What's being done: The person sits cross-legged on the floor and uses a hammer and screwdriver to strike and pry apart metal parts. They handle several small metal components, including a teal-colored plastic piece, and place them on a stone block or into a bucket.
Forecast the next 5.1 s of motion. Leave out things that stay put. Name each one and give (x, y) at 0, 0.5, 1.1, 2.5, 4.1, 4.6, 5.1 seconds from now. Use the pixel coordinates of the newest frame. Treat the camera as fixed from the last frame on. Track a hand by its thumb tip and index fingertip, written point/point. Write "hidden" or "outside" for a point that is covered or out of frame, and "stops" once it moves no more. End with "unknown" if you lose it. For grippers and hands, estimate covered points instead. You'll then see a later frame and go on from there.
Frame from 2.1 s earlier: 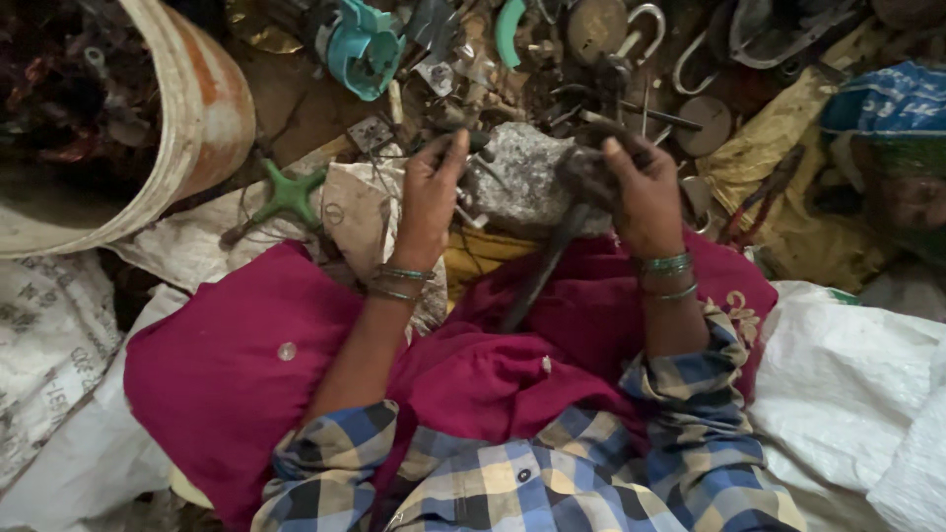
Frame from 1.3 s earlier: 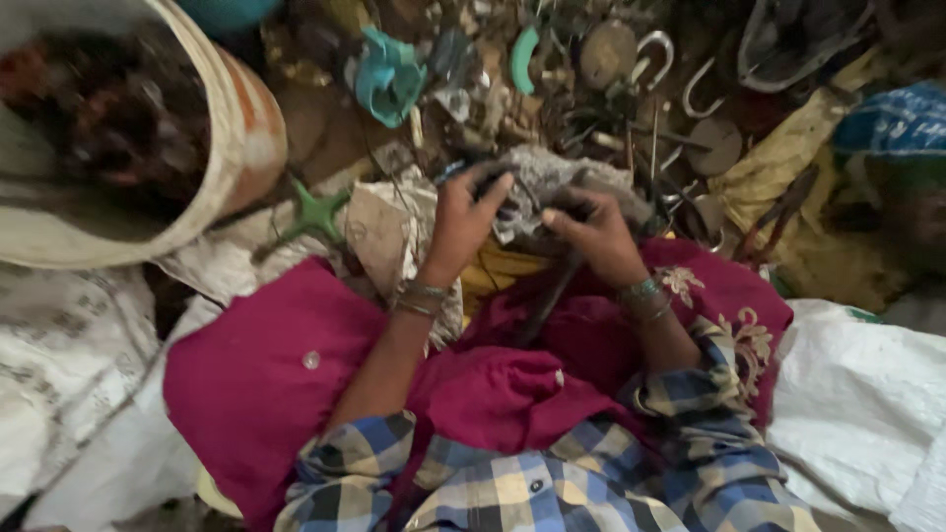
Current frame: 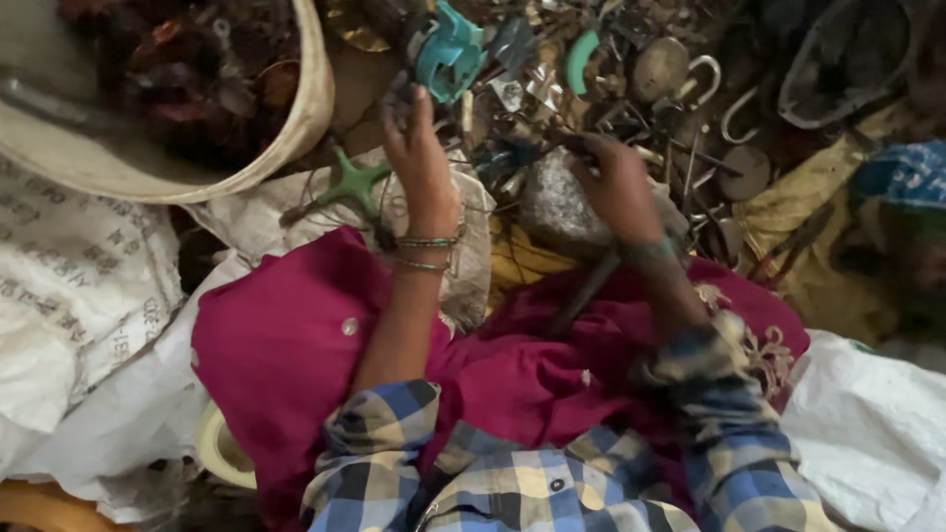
beige valve fitting: hidden hidden hidden (576, 185) (636, 196) (596, 195) (569, 193)
left hand: (418, 94)/(402, 83) (419, 89)/(413, 76) (438, 93)/(427, 75) (584, 207)/(568, 167) (473, 139)/(489, 122) (436, 125)/(432, 90) (452, 111)/(464, 116)
right hand: (570, 161)/(572, 141) (540, 108)/(539, 102) (513, 123)/(528, 115) (595, 192)/(605, 167) (649, 235)/(642, 223) (609, 223)/(614, 214) (575, 227)/(586, 209)

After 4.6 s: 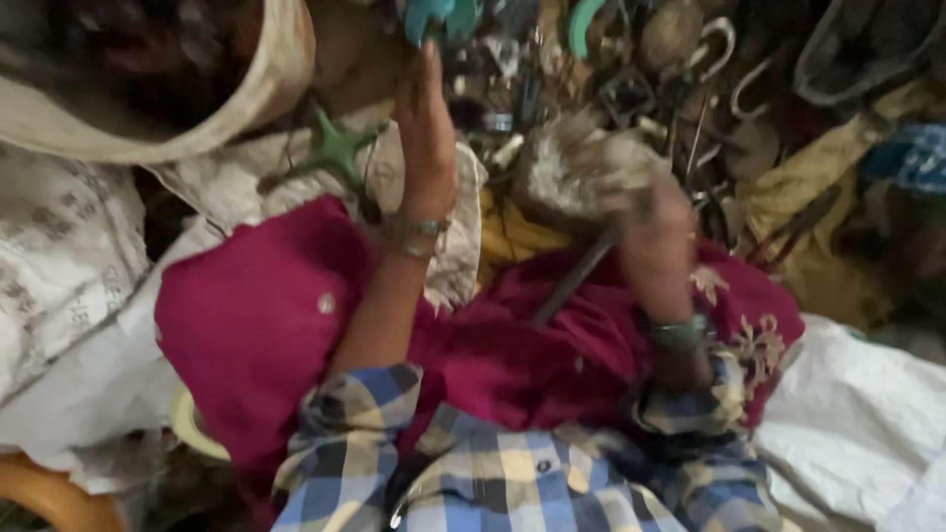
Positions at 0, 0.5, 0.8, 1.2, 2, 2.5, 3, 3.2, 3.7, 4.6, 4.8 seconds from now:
beige valve fitting: (609, 166) (579, 162) (594, 167) (589, 169) (550, 196) (551, 184) (567, 196) (582, 195) (591, 186) (568, 194) (594, 193)
left hand: (437, 83)/(433, 43) (455, 67)/(468, 73) (549, 117)/(564, 103) (554, 136)/(569, 119) (539, 136)/(564, 130) (511, 115)/(546, 111) (529, 117)/(580, 119) (526, 111)/(580, 105) (448, 69)/(484, 59) (538, 123)/(538, 118) (584, 177)/(583, 168)
right hand: (621, 197)/(627, 187) (583, 200)/(596, 180) (598, 204)/(616, 182) (597, 215)/(614, 190) (548, 255)/(559, 221) (571, 229)/(591, 204) (581, 233)/(611, 216) (612, 229)/(632, 214) (607, 213)/(630, 200) (592, 199)/(607, 174) (631, 183)/(617, 167)

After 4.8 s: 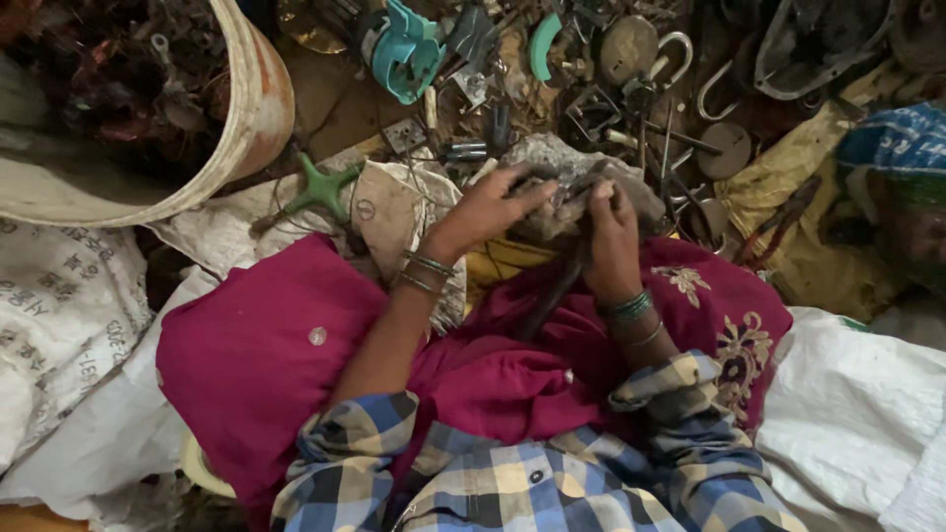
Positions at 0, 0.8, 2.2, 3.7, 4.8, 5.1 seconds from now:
left hand: (551, 186)/(552, 177) (554, 190)/(543, 160) (458, 128)/(450, 109) (474, 117)/(458, 105) (549, 100)/(537, 85) (549, 100)/(532, 76)
right hand: (599, 187)/(585, 173) (563, 205)/(559, 192) (646, 205)/(638, 194) (693, 185)/(682, 179) (672, 185)/(669, 177) (670, 187)/(668, 180)

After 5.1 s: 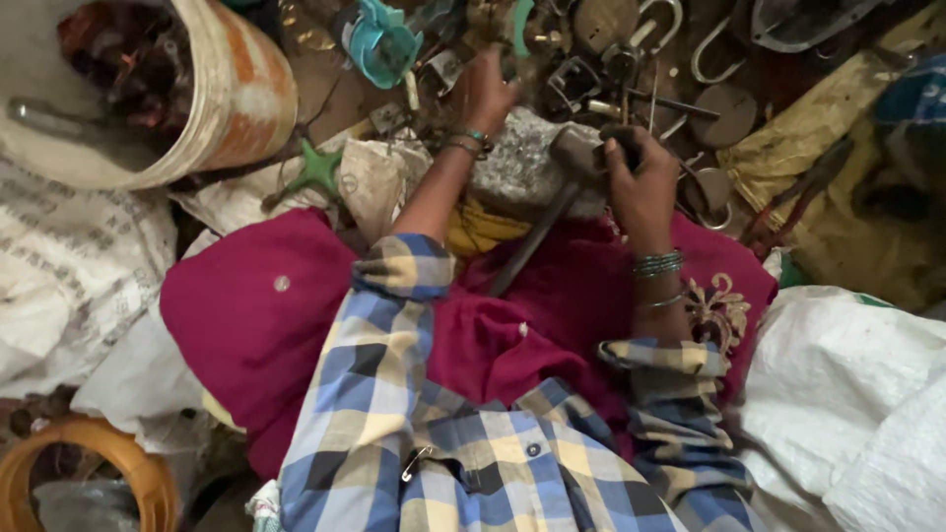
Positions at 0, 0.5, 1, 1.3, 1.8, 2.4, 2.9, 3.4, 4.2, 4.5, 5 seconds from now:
teal plastic housing with motor rotor: (381, 44) (381, 44) (392, 32) (357, 12) (427, 149) (519, 167) (501, 196) (494, 165) (523, 160) (571, 184) (565, 205)
left hand: (522, 75)/(503, 53) (364, 75)/(324, 36) (368, 29)/(363, 14) outside (387, 122)/(402, 117) (455, 129)/(474, 122) (450, 227)/(502, 115) (461, 119)/(464, 115) (486, 156)/(486, 123) (521, 240)/(530, 230) (519, 266)/(540, 237)
right hand: (612, 141)/(613, 135) (607, 149)/(609, 137) (610, 146)/(610, 139) (609, 148)/(610, 139) (547, 242)/(552, 160) (552, 228)/(517, 220) (553, 257)/(507, 250) (528, 230)/(554, 183) (542, 233)/(550, 198) (535, 246)/(554, 194) (531, 249)/(552, 203)

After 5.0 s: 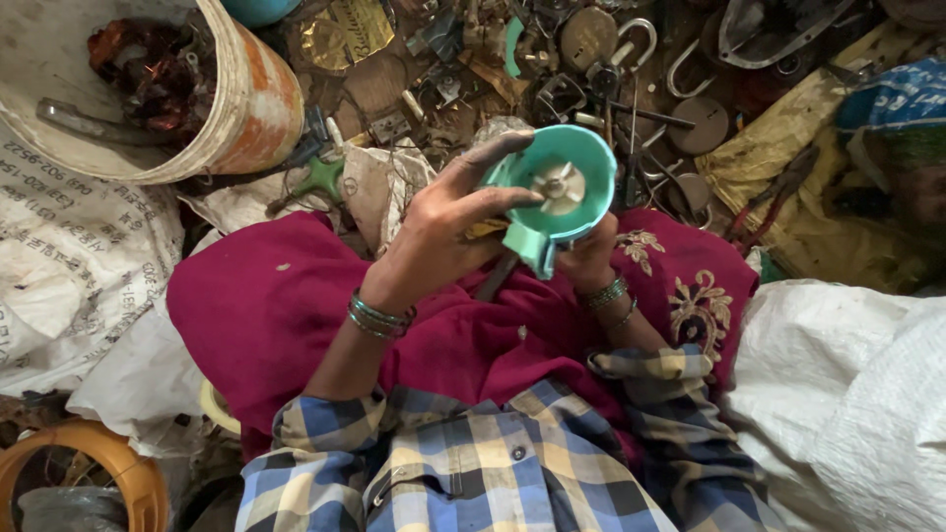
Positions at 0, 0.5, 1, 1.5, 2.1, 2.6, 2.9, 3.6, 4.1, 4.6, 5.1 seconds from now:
hammer: (503, 270) (503, 270) (503, 270) (503, 270) (503, 270) (516, 201) (516, 181) (504, 217) (520, 244) (479, 213) (731, 371)
teal plastic housing with motor rotor: (559, 186) (574, 165) (550, 137) (502, 149) (518, 173) (518, 173) (501, 165) (516, 171) (518, 171) (534, 152) (510, 157)
left hand: (521, 233)/(542, 197) (523, 237)/(495, 128) (527, 241)/(505, 199) (486, 221)/(462, 186) (460, 168)/(457, 150) (415, 127)/(436, 142) (386, 105)/(416, 139) (449, 119)/(472, 154) (448, 128)/(478, 161) (469, 140)/(496, 169) (415, 113)/(455, 154)
right hand: (527, 235)/(546, 191) (588, 215)/(553, 187) (540, 205)/(530, 185) (517, 224)/(503, 202) (564, 254)/(570, 233) (560, 225)/(539, 236) (570, 228)/(557, 235) (579, 299)/(606, 284) (612, 310)/(634, 291) (559, 284)/(571, 272) (759, 365)/(726, 339)

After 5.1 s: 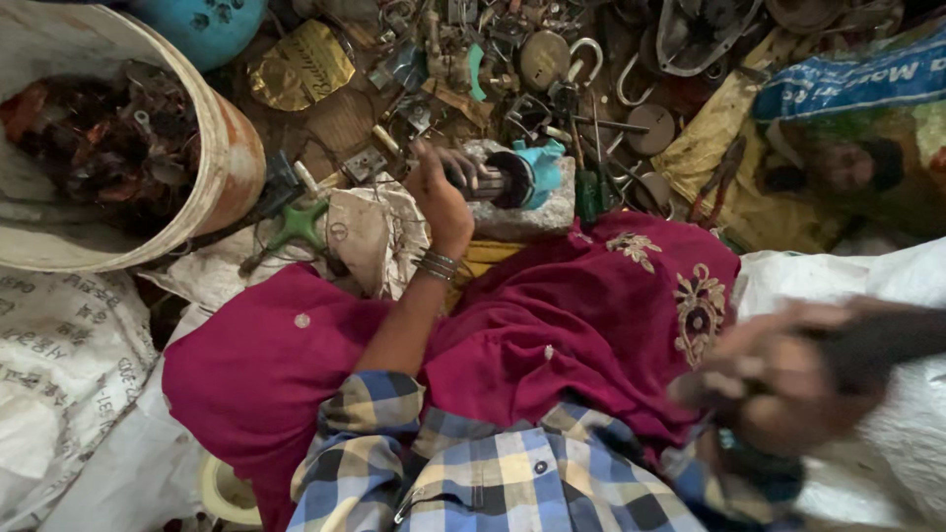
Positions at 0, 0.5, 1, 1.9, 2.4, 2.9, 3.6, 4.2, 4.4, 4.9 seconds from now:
hammer: (872, 347) (602, 252) (792, 262) (733, 208) (784, 226) (603, 242) (608, 229) (621, 200) (607, 228) (578, 244)
teal plastic housing with motor rotor: (514, 177) (482, 178) (504, 185) (521, 196) (519, 188) (498, 186) (518, 192) (492, 176) (496, 175) (478, 211)
left hand: (417, 145)/(455, 180) (382, 152)/(424, 178) (405, 147)/(444, 181) (463, 157)/(488, 183) (465, 150)/(488, 185) (389, 148)/(427, 180) (412, 150)/(443, 171) (358, 158)/(381, 174) (357, 156)/(374, 172) (360, 148)/(374, 173)
right hand: (796, 333)/(760, 316) (585, 280)/(592, 266) (708, 325)/(702, 286) (669, 271)/(672, 259) (628, 293)/(628, 301) (587, 297)/(591, 292) (610, 275)/(608, 264) (595, 255)/(602, 254) (588, 267)/(592, 264) (563, 277)/(586, 271)

